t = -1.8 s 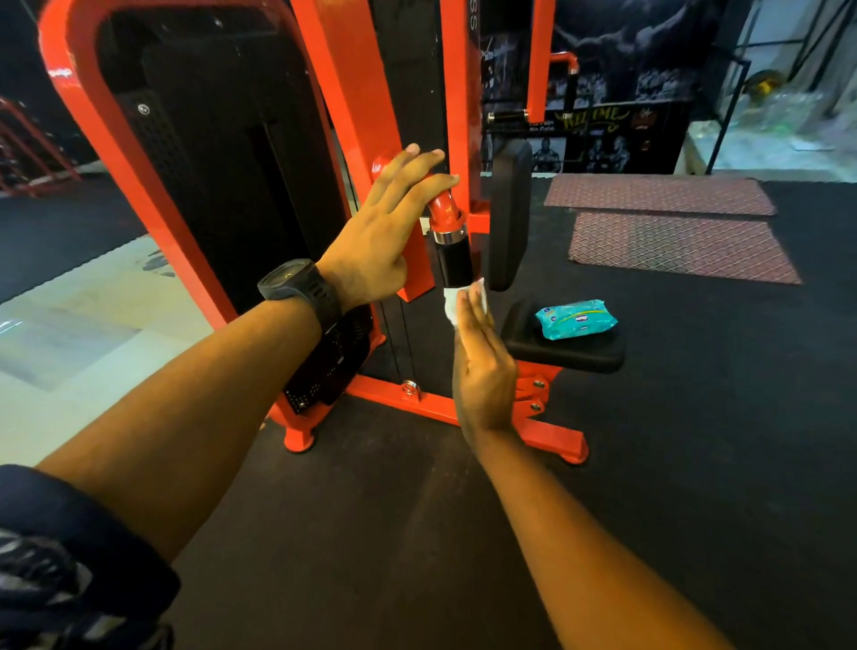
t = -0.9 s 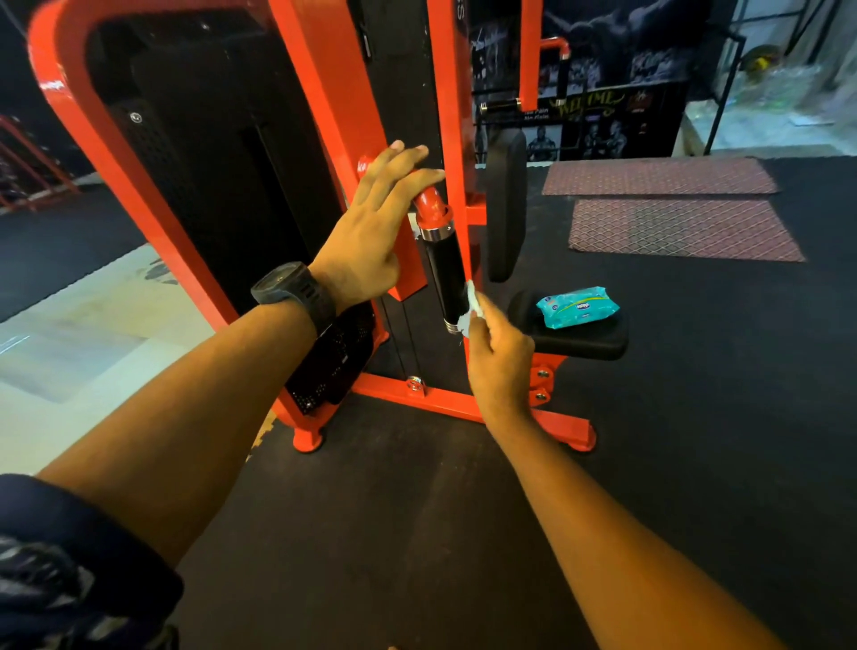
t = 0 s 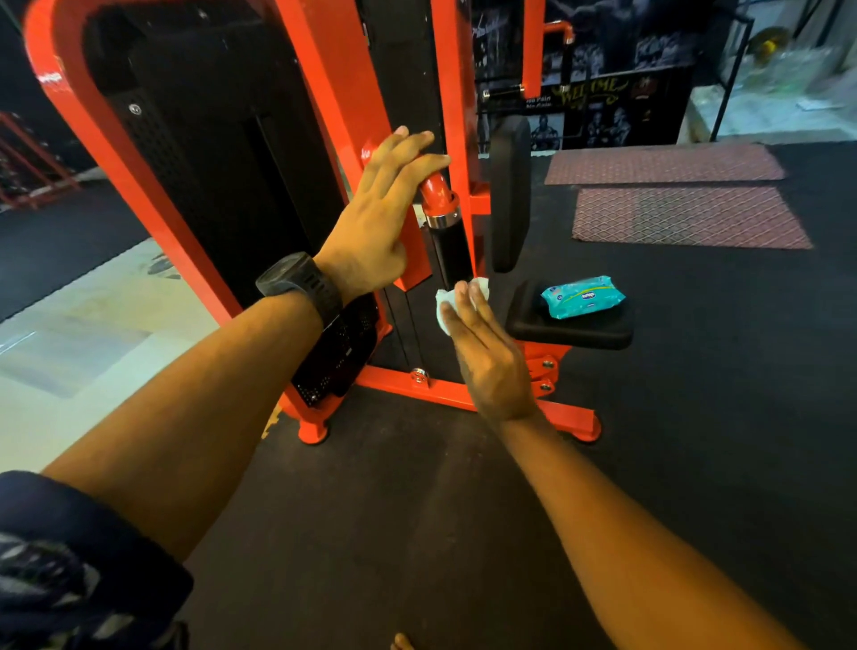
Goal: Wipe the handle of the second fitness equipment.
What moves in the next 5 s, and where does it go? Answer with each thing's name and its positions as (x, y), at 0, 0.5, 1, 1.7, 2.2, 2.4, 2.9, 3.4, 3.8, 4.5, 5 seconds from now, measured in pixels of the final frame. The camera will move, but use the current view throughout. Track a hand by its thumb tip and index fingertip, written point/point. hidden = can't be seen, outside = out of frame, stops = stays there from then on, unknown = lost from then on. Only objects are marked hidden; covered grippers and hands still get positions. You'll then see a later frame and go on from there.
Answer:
white wet wipe: (455, 300) (477, 282) (478, 291) (478, 270) (450, 281) (456, 294) (471, 320) (492, 286) (493, 230) (469, 220) (378, 224)
left hand: (380, 238)/(438, 158) (383, 235)/(441, 153) (386, 238)/(444, 156) (393, 240)/(439, 156) (413, 249)/(440, 156) (423, 247)/(442, 155) (437, 247)/(437, 156) (449, 266)/(429, 206) (479, 209)/(469, 198) (453, 205)/(449, 200) (412, 255)/(381, 190)
right hand: (458, 331)/(452, 301) (469, 312)/(444, 301) (484, 300)/(487, 275) (485, 285)/(490, 252) (465, 299)/(467, 264) (470, 305)/(465, 276) (478, 338)/(473, 321) (502, 276)/(493, 266) (488, 222)/(478, 209) (458, 215)/(448, 204) (384, 231)/(373, 217)

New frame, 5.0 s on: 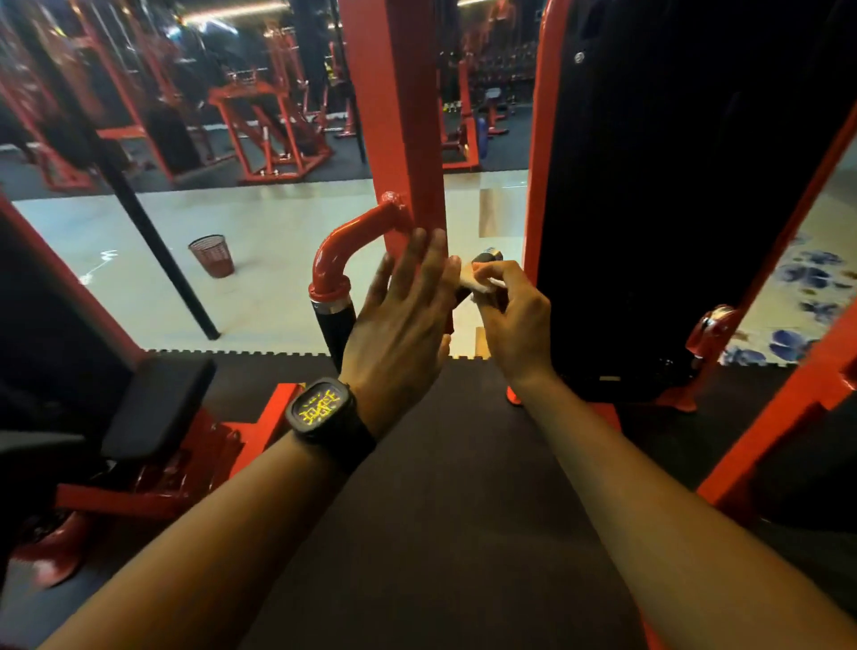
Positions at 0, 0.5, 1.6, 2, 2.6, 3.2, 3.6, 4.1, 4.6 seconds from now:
white wet wipe: (473, 279) (457, 276) hidden hidden (436, 248) (457, 259) stops
left hand: (441, 328)/(445, 249) (443, 321)/(444, 249) (427, 314)/(428, 242) (427, 316)/(428, 242) (426, 312)/(422, 242) (423, 311)/(419, 240) stops
right hand: (470, 289)/(479, 270) (456, 304)/(441, 274) (450, 276)/(435, 275) (450, 283)/(435, 274) (452, 295)/(439, 259) (459, 275)/(462, 244) (459, 284)/(467, 247) (458, 270)/(446, 267) (454, 265)/(439, 265)

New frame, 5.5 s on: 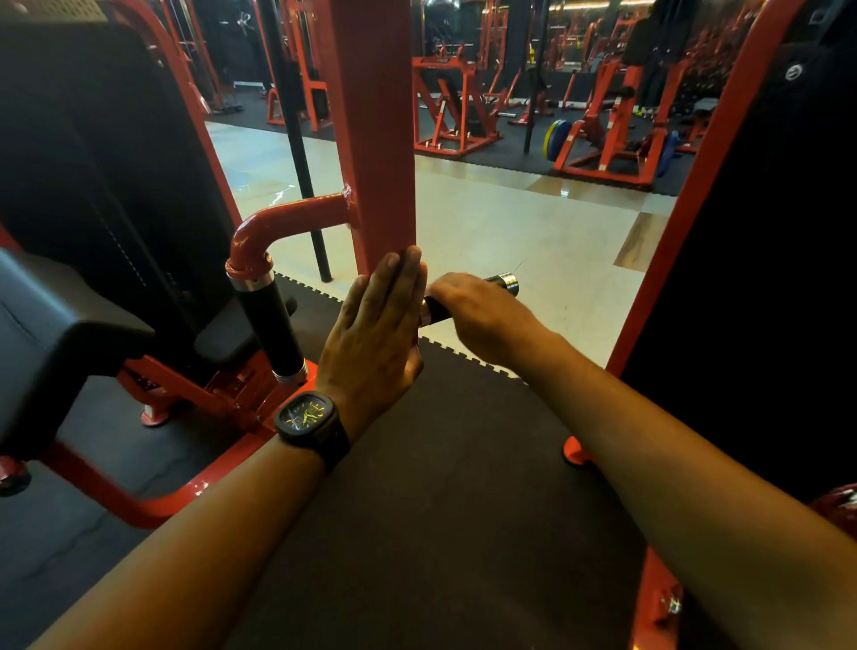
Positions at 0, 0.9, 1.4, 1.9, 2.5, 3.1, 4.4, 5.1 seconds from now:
white wet wipe: hidden (459, 272) hidden hidden (482, 299) (463, 301) hidden (476, 289)
right hand: (455, 306)/(432, 291) (470, 322)/(462, 274) (458, 336)/(439, 291) (479, 302)/(460, 278) (473, 306)/(487, 290) (463, 303)/(445, 297) (469, 287)/(452, 278) (470, 301)/(488, 274)

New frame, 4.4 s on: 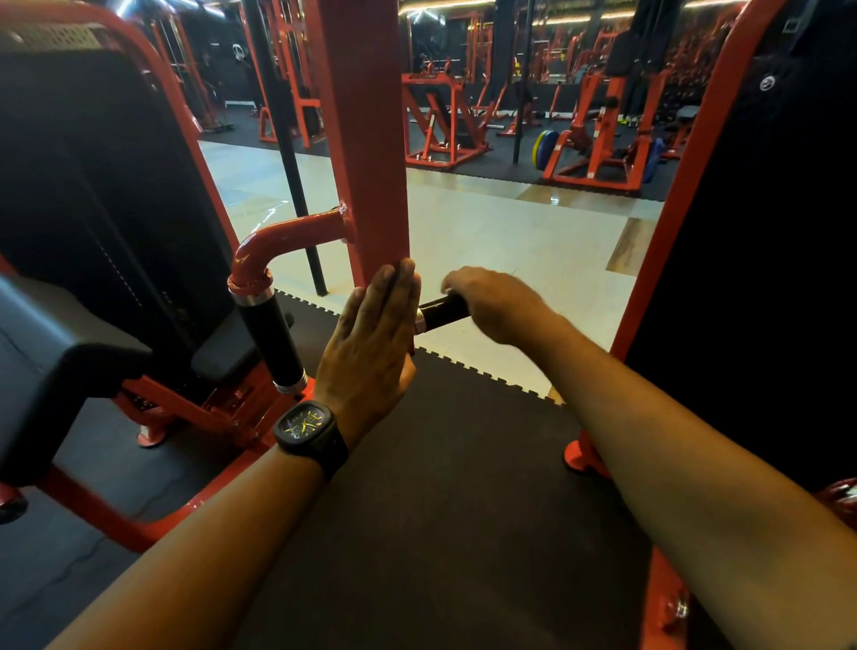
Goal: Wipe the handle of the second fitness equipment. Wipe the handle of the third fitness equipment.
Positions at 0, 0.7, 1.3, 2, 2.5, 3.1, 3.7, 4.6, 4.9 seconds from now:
white wet wipe: hidden (472, 301) (480, 309) (435, 325) (510, 383) hidden hidden hidden hidden
left hand: (399, 345)/(408, 272) (402, 343)/(409, 273) (391, 339)/(410, 274) (390, 339)/(410, 276) (495, 407)/(508, 399) unknown
right hand: (465, 299)/(448, 291) (467, 312)/(483, 286) (480, 304)/(466, 301) (429, 328)/(426, 322) (525, 414)/(526, 395) unknown

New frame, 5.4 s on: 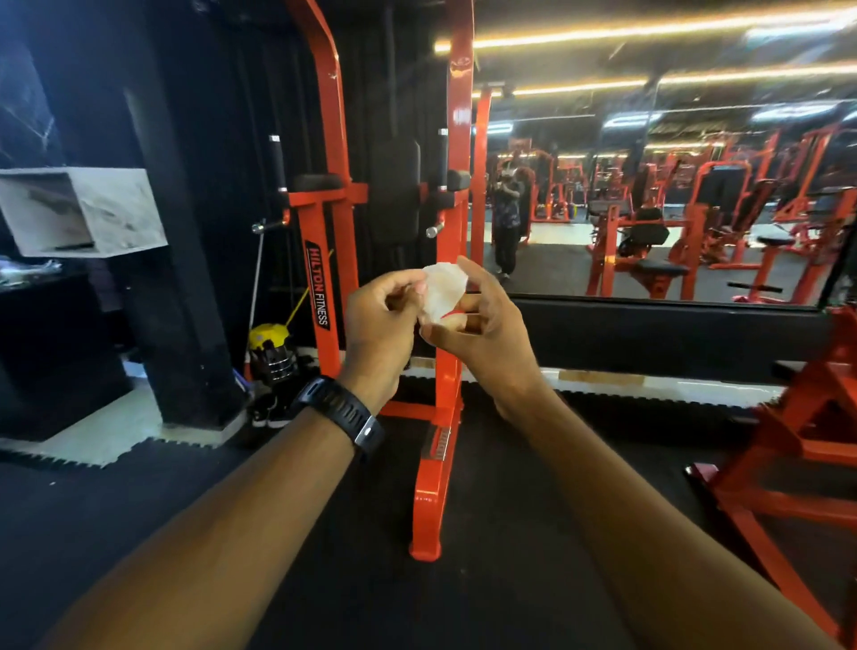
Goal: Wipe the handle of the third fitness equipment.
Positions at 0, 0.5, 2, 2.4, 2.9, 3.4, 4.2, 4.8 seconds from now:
white wet wipe: (442, 290) (458, 227) (428, 221) (429, 219) (428, 221) (432, 217) (444, 224) (439, 233)
left hand: (422, 285)/(432, 270) (443, 226)/(439, 215) (434, 229)/(426, 222) stops
right hand: (429, 321)/(448, 270) (467, 220)/(465, 221) (439, 232)/(430, 219) (439, 238)/(432, 221) (437, 228)/(427, 218) (441, 230)/(433, 218) (443, 228)/(437, 226) (440, 232)/(436, 229)

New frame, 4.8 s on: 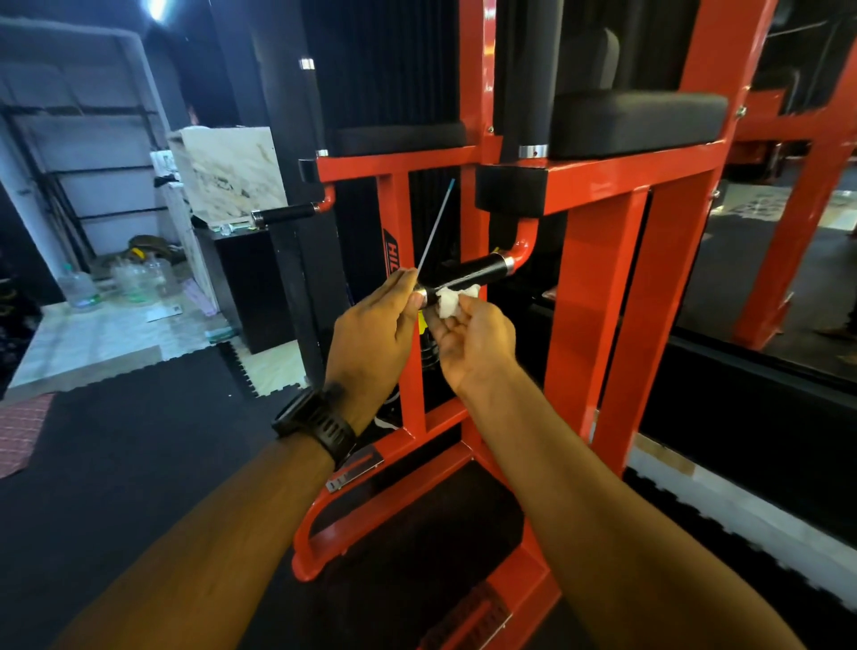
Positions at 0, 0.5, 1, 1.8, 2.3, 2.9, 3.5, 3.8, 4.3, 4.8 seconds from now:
white wet wipe: (455, 299) (425, 260) (427, 270) (426, 269) (440, 283) (455, 298) (444, 308) (421, 258) (427, 264) (433, 269)
right hand: (458, 297)/(448, 286) (447, 297)/(429, 261) (438, 262)/(419, 270) (443, 299)/(436, 253) unknown

